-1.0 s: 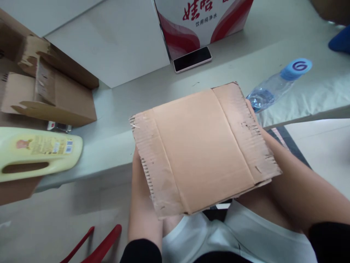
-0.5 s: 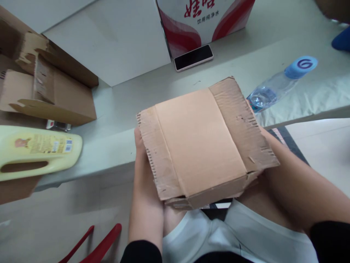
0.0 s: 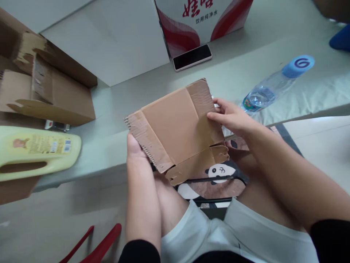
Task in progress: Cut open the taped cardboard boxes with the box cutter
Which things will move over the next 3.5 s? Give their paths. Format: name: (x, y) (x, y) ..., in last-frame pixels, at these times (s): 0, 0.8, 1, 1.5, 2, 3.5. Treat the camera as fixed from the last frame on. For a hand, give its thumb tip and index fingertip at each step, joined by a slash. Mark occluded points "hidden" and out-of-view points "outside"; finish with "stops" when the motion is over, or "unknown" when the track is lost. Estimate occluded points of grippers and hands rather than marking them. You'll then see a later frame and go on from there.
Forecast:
flattened brown cardboard box: (176, 131) (164, 100) (162, 102) (242, 30) outside hidden
left hand: (133, 115)/(156, 116) (122, 117)/(129, 109) (120, 119)/(126, 108) (89, 134)/(100, 121) (95, 133)/(106, 122) (67, 155)/(71, 151)
right hand: (205, 115)/(204, 107) (227, 89)/(221, 97) (213, 108)/(214, 118) unknown

